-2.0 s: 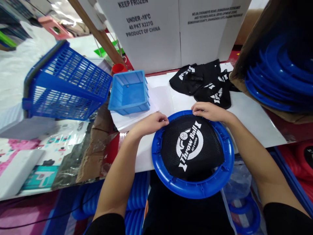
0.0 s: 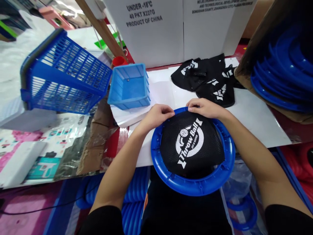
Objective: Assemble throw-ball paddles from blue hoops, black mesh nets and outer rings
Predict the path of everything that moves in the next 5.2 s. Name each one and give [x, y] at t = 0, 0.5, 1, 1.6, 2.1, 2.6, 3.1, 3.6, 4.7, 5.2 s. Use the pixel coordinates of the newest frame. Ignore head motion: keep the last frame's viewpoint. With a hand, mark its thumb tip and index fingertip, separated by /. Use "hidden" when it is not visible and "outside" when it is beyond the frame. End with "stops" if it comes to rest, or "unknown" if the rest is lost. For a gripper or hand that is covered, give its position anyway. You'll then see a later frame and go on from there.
blue hoop with black Throw Ball mesh net: [193, 150] [192, 151] [193, 151] [194, 155] [192, 155] [192, 155] [195, 144] [197, 138] [192, 150] [193, 148]
left hand: [175, 114]/[174, 116] [175, 114]/[175, 116] [173, 115]/[175, 115] [173, 119]/[177, 122] [172, 120]/[176, 122] [178, 124]/[178, 121] [174, 116]/[174, 109] [172, 119]/[171, 117] [173, 117]/[173, 119] [171, 116]/[174, 112]
right hand: [187, 110]/[188, 113] [188, 110]/[188, 112] [188, 112]/[189, 114] [180, 117]/[182, 118] [179, 114]/[178, 116] [180, 115]/[180, 117] [203, 103]/[206, 104] [198, 121]/[195, 112] [200, 116]/[201, 117] [199, 108]/[199, 111]

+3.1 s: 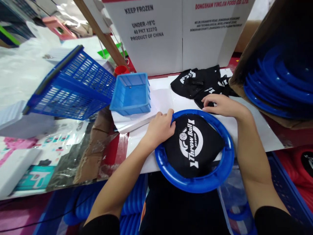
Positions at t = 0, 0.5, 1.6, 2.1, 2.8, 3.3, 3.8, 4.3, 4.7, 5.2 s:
blue hoop with black Throw Ball mesh net: [194, 149] [196, 143] [192, 156] [193, 154] [193, 153] [192, 154] [193, 161] [192, 160] [193, 162] [193, 164]
left hand: [174, 122]/[174, 116] [173, 125]/[172, 123] [173, 123]/[173, 125] [171, 122]/[174, 118] [172, 122]/[174, 123] [179, 127]/[182, 124] [178, 126]/[177, 127] [175, 123]/[177, 123] [172, 125]/[176, 125] [171, 126]/[175, 127]
right hand: [202, 110]/[204, 110] [197, 127]/[194, 118] [199, 123]/[200, 123] [198, 115]/[197, 117] [197, 115]/[198, 118] [190, 128]/[183, 123] [189, 123]/[187, 124] [185, 119]/[185, 123] [185, 120]/[186, 123] [178, 124]/[180, 127]

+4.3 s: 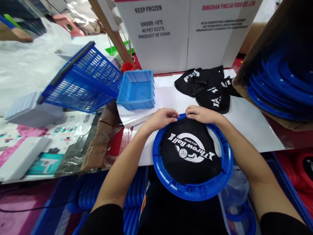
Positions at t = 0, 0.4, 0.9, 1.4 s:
right hand: [187, 117]/[187, 120] [188, 117]/[187, 121] [181, 121]/[182, 124] [181, 118]/[182, 121]

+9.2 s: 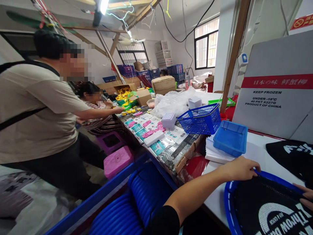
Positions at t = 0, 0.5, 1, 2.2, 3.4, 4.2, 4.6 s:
blue hoop with black Throw Ball mesh net: [276, 212] [280, 216] outside outside outside outside [278, 234]
left hand: [256, 175]/[259, 174] [255, 172]/[260, 177] [254, 172]/[258, 172] [258, 174]/[260, 178] [262, 181]/[262, 181] [272, 185]/[270, 186] [271, 182]/[268, 182]

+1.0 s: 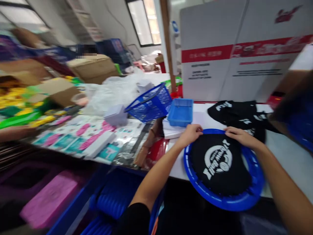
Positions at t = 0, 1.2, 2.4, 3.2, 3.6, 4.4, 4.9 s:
left hand: [203, 134]/[205, 133] [205, 135]/[207, 137] [208, 138]/[208, 138] [213, 138]/[213, 140] [213, 136]/[212, 137] [211, 137]/[211, 137] [213, 139]/[215, 140]
right hand: [226, 134]/[225, 136] [227, 135]/[225, 137] [229, 135]/[227, 138] [220, 142]/[220, 144] [222, 140]/[222, 139] unknown

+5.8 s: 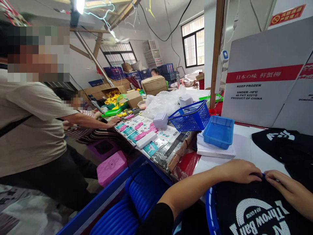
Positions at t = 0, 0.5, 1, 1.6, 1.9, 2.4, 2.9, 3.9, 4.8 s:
blue hoop with black Throw Ball mesh net: [259, 212] [256, 211] [257, 212] [265, 232] [263, 228] [263, 225] [260, 219] [256, 209] [256, 211]
left hand: [263, 181]/[262, 179] [260, 181]/[259, 180] [258, 178]/[259, 178] [258, 178]/[259, 179] [257, 177]/[259, 178] [257, 178]/[260, 180] [256, 179]/[259, 183] [254, 179]/[258, 184] [261, 184]/[258, 181]
right hand: [265, 178]/[271, 183] [267, 183]/[267, 185] [266, 183]/[269, 186] [265, 181]/[266, 186] [265, 181]/[267, 188] [264, 181]/[265, 187] [264, 181]/[265, 188] [264, 180]/[267, 187] [261, 181]/[263, 185]

